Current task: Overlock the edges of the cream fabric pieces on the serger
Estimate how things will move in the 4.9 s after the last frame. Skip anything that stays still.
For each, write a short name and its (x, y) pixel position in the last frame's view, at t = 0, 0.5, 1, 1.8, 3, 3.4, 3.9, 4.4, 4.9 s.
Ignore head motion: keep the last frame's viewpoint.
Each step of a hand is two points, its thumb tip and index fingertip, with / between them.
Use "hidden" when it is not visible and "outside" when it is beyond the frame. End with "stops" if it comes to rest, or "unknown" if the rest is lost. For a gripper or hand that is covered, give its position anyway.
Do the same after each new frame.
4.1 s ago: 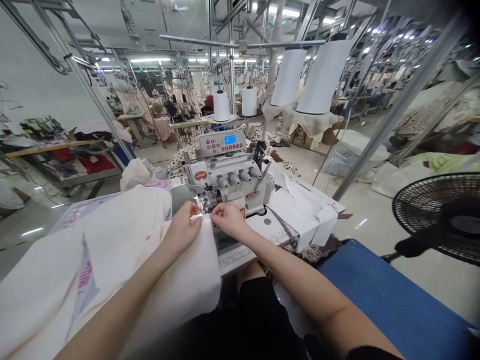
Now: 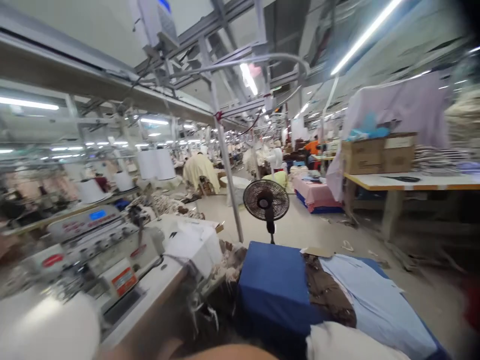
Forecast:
cream fabric piece: hidden outside outside outside outside outside outside outside (4, 359)

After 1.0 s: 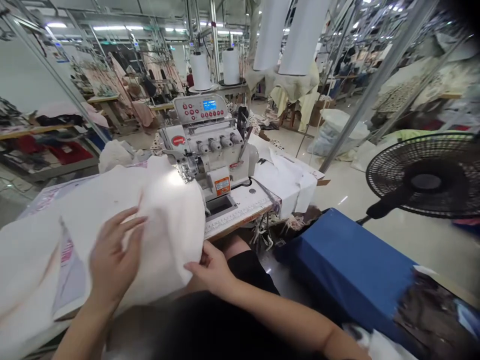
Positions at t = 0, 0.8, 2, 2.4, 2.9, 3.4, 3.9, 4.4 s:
cream fabric piece: (161, 240) (153, 236) (155, 225) (152, 211) (153, 220) (157, 215) (153, 203) (157, 206)
left hand: (153, 224)/(159, 215) (180, 201)/(194, 193) (176, 197)/(187, 186) (128, 209)/(126, 203) (181, 199)/(194, 189) (184, 197)/(194, 186) (183, 230)/(190, 219) (175, 239)/(186, 232)
right hand: (185, 267)/(188, 258) (181, 251)/(181, 240) (182, 220)/(179, 205) (177, 223)/(173, 225) (181, 222)/(185, 217) (187, 220)/(197, 225) (191, 234)/(190, 236) (195, 238)/(183, 239)

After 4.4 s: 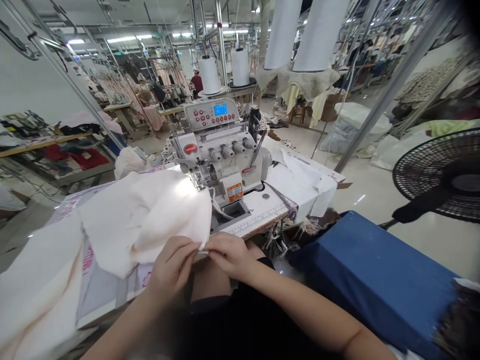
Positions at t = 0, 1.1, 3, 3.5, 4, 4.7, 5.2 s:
cream fabric piece: (171, 218) (167, 209) hidden hidden hidden (192, 346) hidden
left hand: (190, 252)/(202, 245) (180, 229)/(197, 212) unknown
right hand: (210, 252)/(199, 252) (217, 230)/(211, 234) unknown

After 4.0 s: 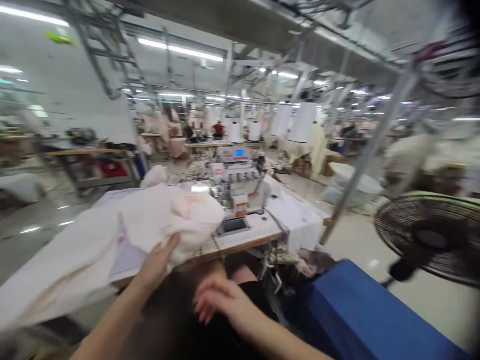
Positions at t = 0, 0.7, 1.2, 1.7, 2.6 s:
cream fabric piece: hidden (205, 287) outside hidden hidden
right hand: (206, 298)/(197, 301) (226, 278)/(220, 285) outside unknown

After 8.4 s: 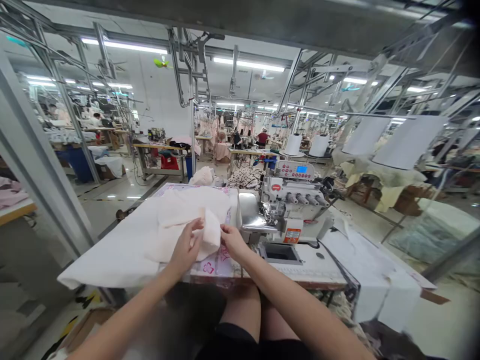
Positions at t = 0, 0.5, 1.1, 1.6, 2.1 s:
cream fabric piece: (184, 228) (189, 227) (184, 222) (202, 231) (214, 224)
left hand: (200, 237)/(202, 218) (204, 228)/(204, 231) (181, 184)/(182, 181) (206, 187)/(211, 178) (220, 154)/(221, 156)
right hand: (214, 228)/(214, 232) (215, 221)/(216, 224) (215, 200)/(210, 194) (219, 179)/(223, 185) (225, 145)/(234, 155)

